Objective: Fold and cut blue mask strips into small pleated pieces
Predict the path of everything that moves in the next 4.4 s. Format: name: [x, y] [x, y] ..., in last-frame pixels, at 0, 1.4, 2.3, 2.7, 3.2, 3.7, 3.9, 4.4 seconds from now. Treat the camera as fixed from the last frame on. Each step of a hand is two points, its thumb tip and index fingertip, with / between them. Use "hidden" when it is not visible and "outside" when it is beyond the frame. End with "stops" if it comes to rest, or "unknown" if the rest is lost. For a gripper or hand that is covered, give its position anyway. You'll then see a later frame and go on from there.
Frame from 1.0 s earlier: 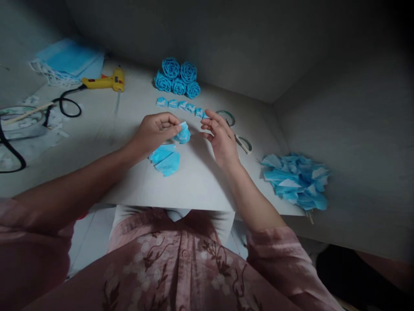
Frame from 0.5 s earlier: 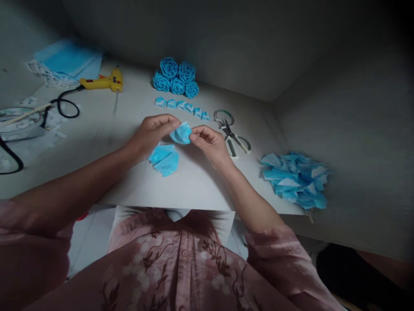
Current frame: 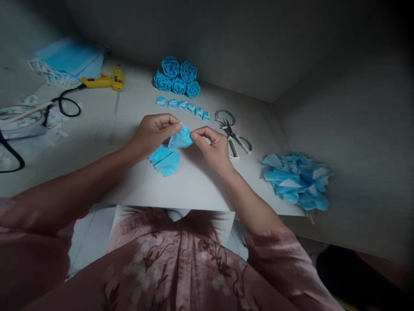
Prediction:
blue mask fabric piece: [180, 137] [179, 137] [181, 133] [184, 138] [188, 134] stops
left hand: [184, 127]/[179, 131] [182, 125]/[178, 130] [179, 122]/[175, 125] [182, 127]/[181, 130] [178, 112]/[181, 119] [194, 128]/[186, 133] [194, 129]/[188, 133] [196, 130]/[184, 135]
right hand: [189, 133]/[190, 140] [197, 126]/[186, 132] [204, 122]/[193, 120] [192, 136]/[186, 119] [197, 131]/[196, 114] [206, 121]/[198, 113] [207, 121]/[197, 127] [207, 121]/[203, 132]

